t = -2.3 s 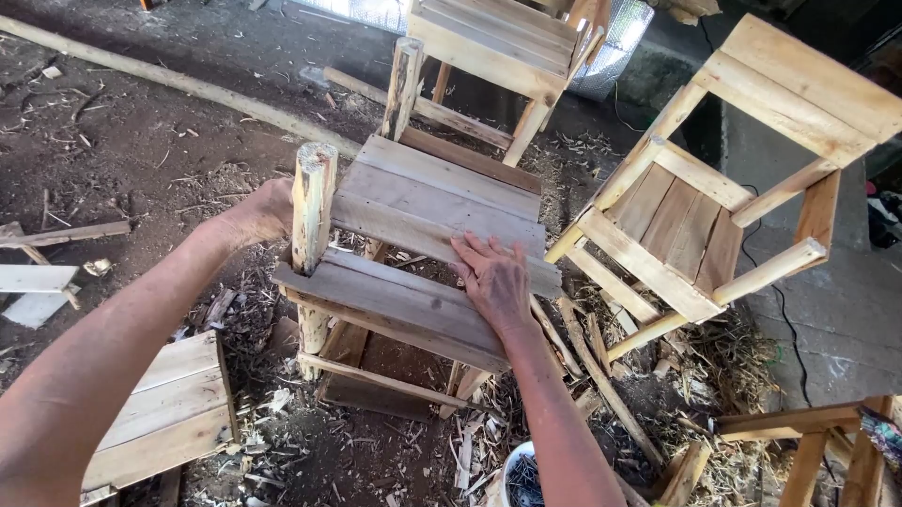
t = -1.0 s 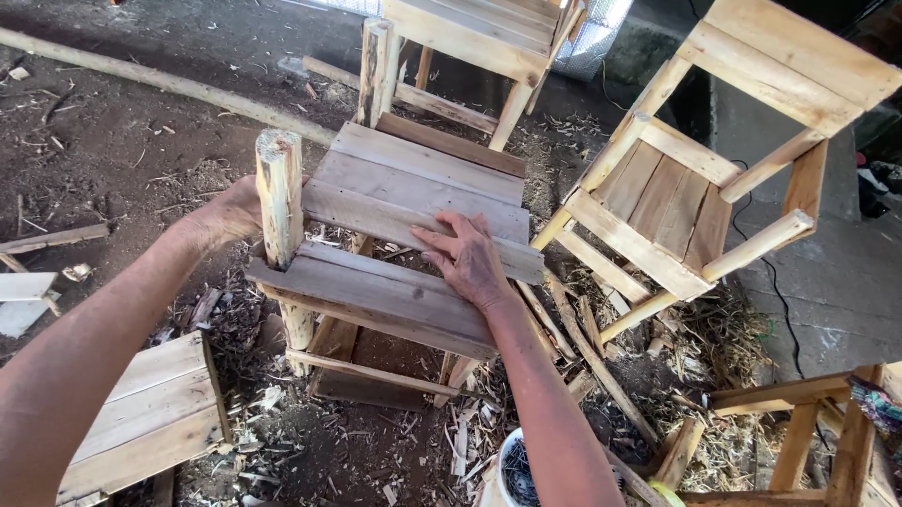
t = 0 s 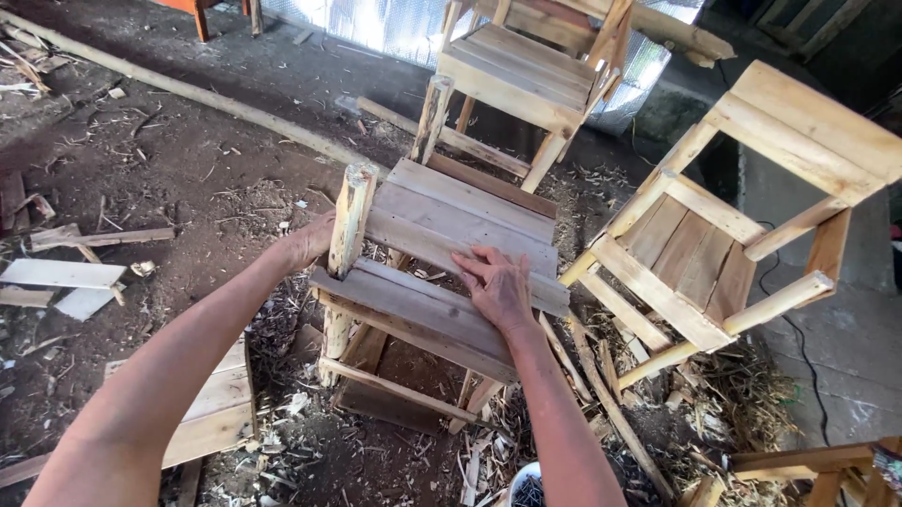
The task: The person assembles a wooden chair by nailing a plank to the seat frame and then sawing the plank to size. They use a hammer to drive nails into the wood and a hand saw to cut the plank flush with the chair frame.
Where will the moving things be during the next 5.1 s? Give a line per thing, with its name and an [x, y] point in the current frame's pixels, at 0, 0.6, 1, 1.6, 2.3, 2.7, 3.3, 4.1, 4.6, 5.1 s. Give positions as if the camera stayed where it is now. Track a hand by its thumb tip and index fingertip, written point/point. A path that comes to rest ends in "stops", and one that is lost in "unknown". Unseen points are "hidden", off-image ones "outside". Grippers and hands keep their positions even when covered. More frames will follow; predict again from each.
three-plank wooden seat panel: [465, 232] [460, 234] [461, 235] [463, 230] [463, 231] [463, 231] [461, 226] [457, 227] [461, 223] [526, 245]
left hand: [361, 218]/[375, 224] [390, 210]/[400, 205] [390, 218]/[397, 204] [376, 235]/[381, 219] [441, 260]/[416, 258] [452, 241]/[420, 260] [446, 240]/[439, 260] [472, 240]/[441, 258] [486, 245]/[455, 252] [531, 278]/[507, 278]
right hand: [461, 274]/[454, 257] [459, 276]/[452, 257] [458, 275]/[449, 257] [459, 270]/[452, 252] [458, 270]/[469, 259] [471, 263]/[475, 268] [468, 270]/[470, 267] [471, 277]/[469, 264] [475, 269]/[472, 258] [529, 324]/[530, 299]

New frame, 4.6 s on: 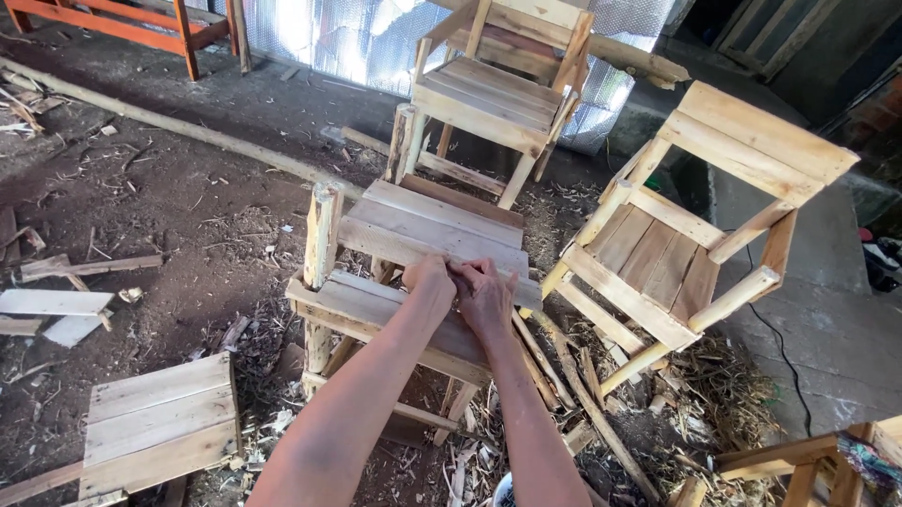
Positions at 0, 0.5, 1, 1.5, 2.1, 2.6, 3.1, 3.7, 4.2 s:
three-plank wooden seat panel: [440, 237] [496, 251] [427, 480] outside [355, 466] [363, 463] [367, 458] stops
left hand: [465, 256]/[438, 265] [503, 282]/[483, 284] outside outside [364, 496]/outside [375, 504]/outside [373, 503]/outside outside outside/[379, 467]
right hand: [454, 277]/[451, 268] [500, 321]/[499, 298] outside outside outside outside/[383, 492] outside/[383, 497] outside/[383, 495] outside/[381, 492]

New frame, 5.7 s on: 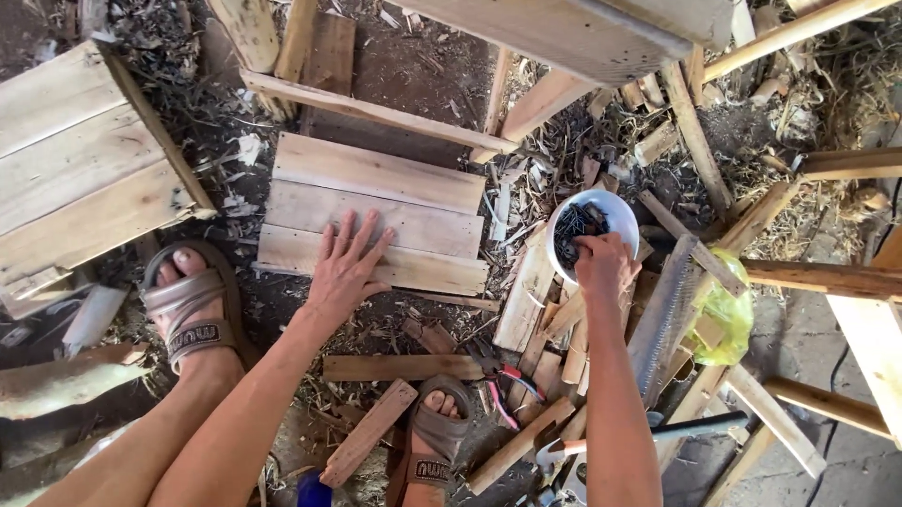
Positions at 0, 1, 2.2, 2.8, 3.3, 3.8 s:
small metal nail: hidden [591, 232] [612, 244] [423, 269] [398, 259] [391, 255]
left hand: [388, 290]/[393, 231] [388, 289]/[394, 229] [389, 290]/[396, 230] [385, 290]/[391, 230] [376, 268]/[380, 226] [381, 268]/[384, 251]
right hand: [581, 246]/[579, 242] [598, 237]/[600, 233] [626, 236]/[625, 231] [422, 267]/[425, 266] [402, 257]/[404, 260] [398, 258]/[398, 259]

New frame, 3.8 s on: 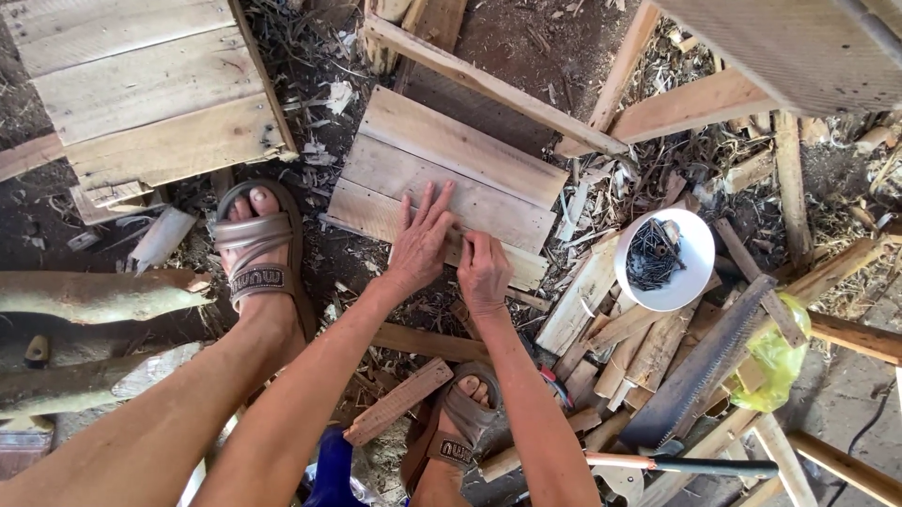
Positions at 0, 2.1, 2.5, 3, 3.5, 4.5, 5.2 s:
claw hammer with orange and black handle: [651, 462] [651, 462] outside [570, 400] [505, 332] [503, 322] [503, 325]
left hand: [445, 244]/[455, 228] [464, 240]/[462, 240] [464, 244]/[456, 250] [461, 245]/[450, 250] [457, 249]/[455, 242] stops
right hand: [466, 237]/[466, 239] [636, 475]/[634, 458] [626, 487]/[623, 467] [539, 399]/[542, 375] [499, 326]/[499, 320] [498, 316]/[499, 314] [496, 321]/[499, 311]

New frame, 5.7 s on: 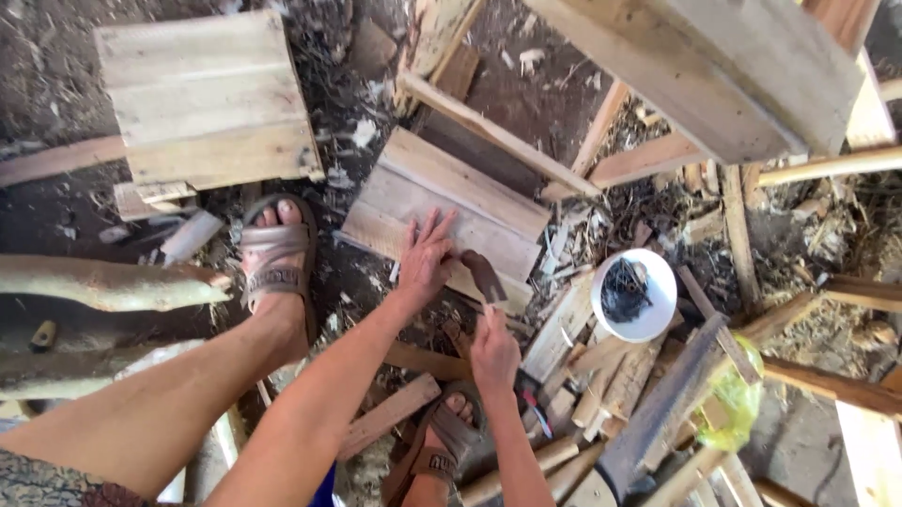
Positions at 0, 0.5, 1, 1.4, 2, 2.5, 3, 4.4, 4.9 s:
three-plank wooden seat panel: [447, 218] [448, 219] [447, 221] [447, 221] [449, 221] [450, 219] [449, 226] [460, 282] outside
left hand: [457, 264]/[456, 255] [452, 255]/[453, 250] [453, 254]/[451, 253] [451, 257]/[449, 253] [451, 255]/[451, 251] [452, 256]/[452, 254] [450, 254]/[451, 252] [350, 273]/[342, 237] outside/[464, 440]

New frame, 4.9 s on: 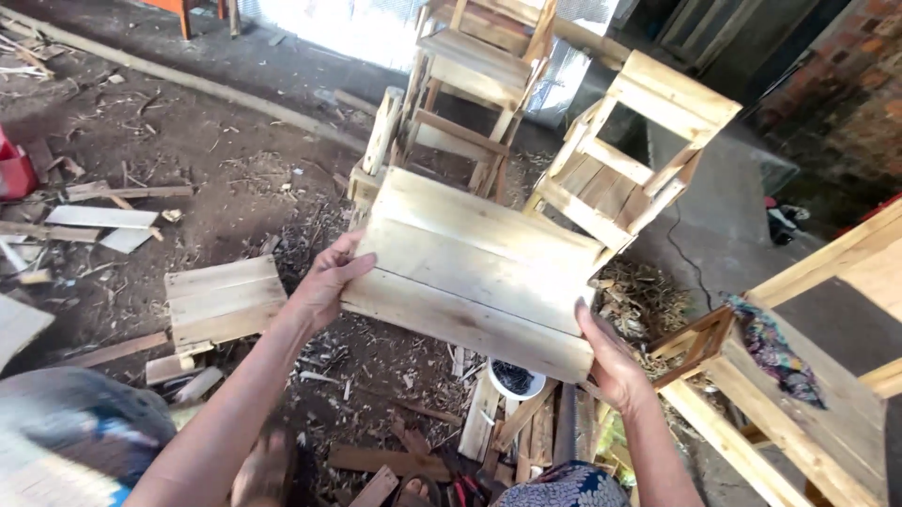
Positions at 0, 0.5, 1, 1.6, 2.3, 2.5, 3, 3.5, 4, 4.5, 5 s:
three-plank wooden seat panel: [476, 270] [497, 261] [486, 262] [495, 178] [489, 161] [490, 168] [478, 246] [479, 234] [441, 231] stops
unfinished wooden chair frame with log posts: [423, 158] [423, 158] [423, 158] [426, 182] [421, 202] [421, 215] [401, 284] [414, 298] stops
left hand: [373, 260]/[374, 236] [417, 200]/[415, 207] [400, 183]/[396, 202] [389, 142]/[365, 126] [385, 187]/[360, 164] [376, 198]/[357, 176] [353, 264]/[332, 232] [307, 192]/[313, 181] [362, 195]/[359, 192] [363, 199]/[366, 195] [358, 201]/[358, 195]
right hand: [581, 314]/[574, 305] [599, 302]/[599, 291] [580, 296]/[582, 289] [552, 212]/[548, 222] [518, 222]/[510, 230] [522, 231]/[514, 234] [528, 303]/[517, 312] [547, 264]/[543, 275] [510, 251]/[514, 255] stops

